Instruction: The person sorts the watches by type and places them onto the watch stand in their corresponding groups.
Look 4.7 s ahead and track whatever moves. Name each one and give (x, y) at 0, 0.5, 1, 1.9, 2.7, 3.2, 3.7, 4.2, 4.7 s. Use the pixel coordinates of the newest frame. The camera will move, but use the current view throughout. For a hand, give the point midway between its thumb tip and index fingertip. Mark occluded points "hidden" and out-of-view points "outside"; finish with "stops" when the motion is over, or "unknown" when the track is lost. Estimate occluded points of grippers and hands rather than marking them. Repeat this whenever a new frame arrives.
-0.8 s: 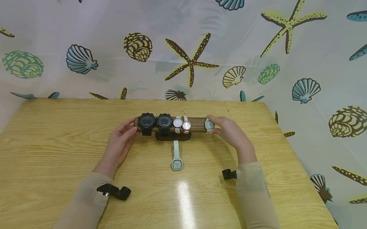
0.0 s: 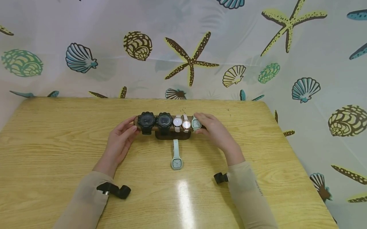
pale blue-green square watch: (177, 162) (177, 162) (177, 162) (178, 163) (179, 151) (205, 115) (216, 116) (212, 120) (211, 123)
right hand: (185, 122) (185, 122) (168, 144) (169, 159) (171, 147) (194, 115) (204, 114) (200, 117) (199, 120)

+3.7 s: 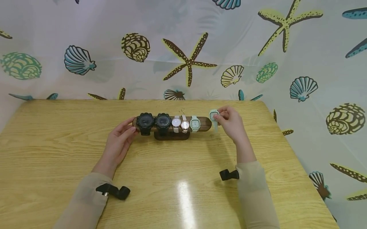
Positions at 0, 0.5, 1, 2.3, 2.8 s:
pale blue-green square watch: (214, 116) (211, 120) (210, 123) (206, 124) (205, 124)
right hand: (203, 114) (198, 117) (198, 121) (192, 122) (193, 122)

